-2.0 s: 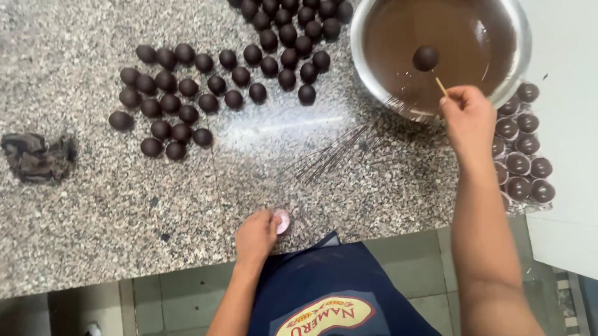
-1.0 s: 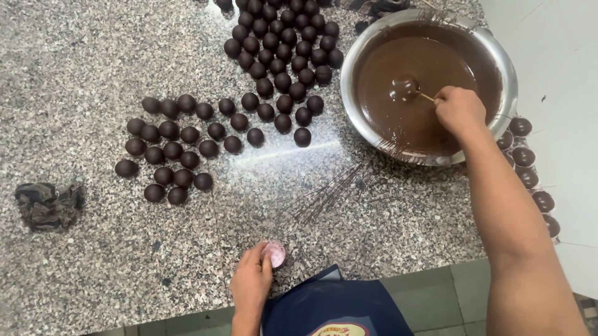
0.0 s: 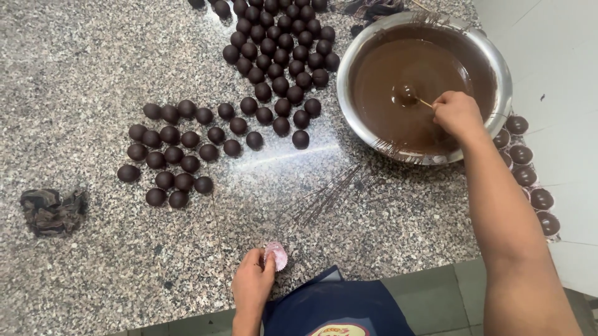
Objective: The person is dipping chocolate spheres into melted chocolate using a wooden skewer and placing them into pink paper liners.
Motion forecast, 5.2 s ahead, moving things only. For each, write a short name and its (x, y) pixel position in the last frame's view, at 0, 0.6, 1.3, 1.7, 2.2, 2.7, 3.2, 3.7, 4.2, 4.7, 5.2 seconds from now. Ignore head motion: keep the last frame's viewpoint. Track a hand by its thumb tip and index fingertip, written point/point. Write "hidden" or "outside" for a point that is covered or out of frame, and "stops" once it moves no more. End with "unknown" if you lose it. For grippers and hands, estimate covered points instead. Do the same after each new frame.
wooden skewer: (424, 103) (426, 99) (424, 105) (422, 103) (421, 106) (421, 103) (421, 112) stops
chocolate sphere: (405, 94) (408, 81) (406, 90) (405, 87) (402, 91) (406, 85) (402, 95) (402, 93) (403, 95) (399, 99) (404, 95)
right hand: (438, 106)/(434, 108) (436, 109)/(437, 106) (433, 112)/(435, 110) (431, 112)/(434, 110) (430, 113)/(433, 111) (429, 115)/(431, 113) (430, 118)/(432, 117) (428, 120)/(431, 119) stops

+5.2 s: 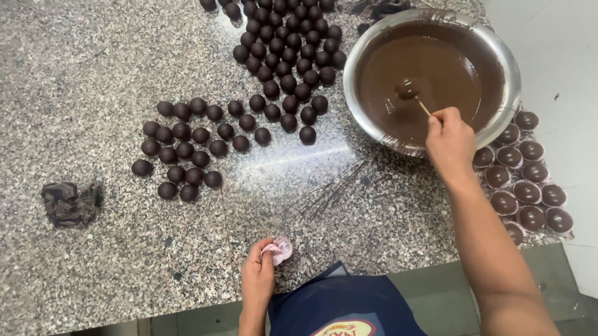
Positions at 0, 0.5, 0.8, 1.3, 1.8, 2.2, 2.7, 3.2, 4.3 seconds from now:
wooden skewer: (424, 108) (424, 111) (421, 113) (421, 118) (419, 128) (421, 141) (401, 155) (328, 208) (294, 229)
chocolate sphere: (407, 89) (407, 94) (403, 96) (401, 101) (399, 111) (400, 124) (378, 137) (299, 197) (266, 226)
pink paper liner: (277, 250) (274, 248) (270, 253) (273, 246) (272, 249) (270, 251) (280, 241) (290, 214) (267, 228)
left hand: (267, 249)/(270, 239) (268, 251)/(271, 234) (266, 250)/(271, 234) (268, 247)/(272, 233) (267, 244)/(274, 234) (267, 246)/(274, 233) (278, 237)/(284, 223) (264, 202)/(288, 198) (238, 221)/(264, 210)
right hand: (431, 117)/(436, 118) (433, 119)/(436, 121) (431, 122)/(436, 123) (430, 128)/(434, 129) (430, 137)/(433, 137) (431, 149)/(434, 149) (410, 165)/(412, 161) (341, 216)/(341, 210) (306, 235)/(307, 231)

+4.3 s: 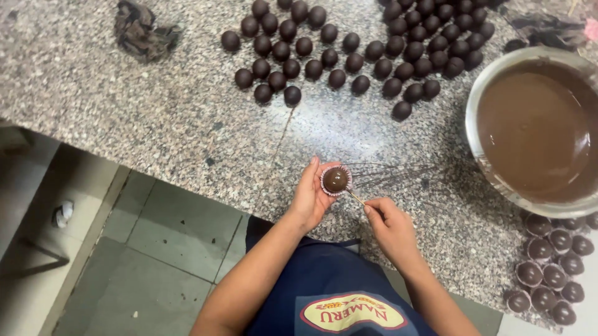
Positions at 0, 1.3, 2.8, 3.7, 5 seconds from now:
wooden skewer: (357, 197) (121, 147) (47, 62) (44, 61) (110, 62)
chocolate sphere: (335, 179) (98, 141) (27, 54) (20, 45) (20, 45)
pink paper liner: (335, 181) (96, 142) (25, 55) (18, 46) (18, 46)
left hand: (312, 159)/(338, 164) (82, 217)/(107, 204) (31, 66)/(47, 57) (22, 63)/(37, 53) (52, 67)/(63, 57)
right hand: (368, 209)/(368, 206) (132, 152)/(137, 151) (51, 65)/(55, 64) (50, 66)/(55, 63) (109, 80)/(118, 79)

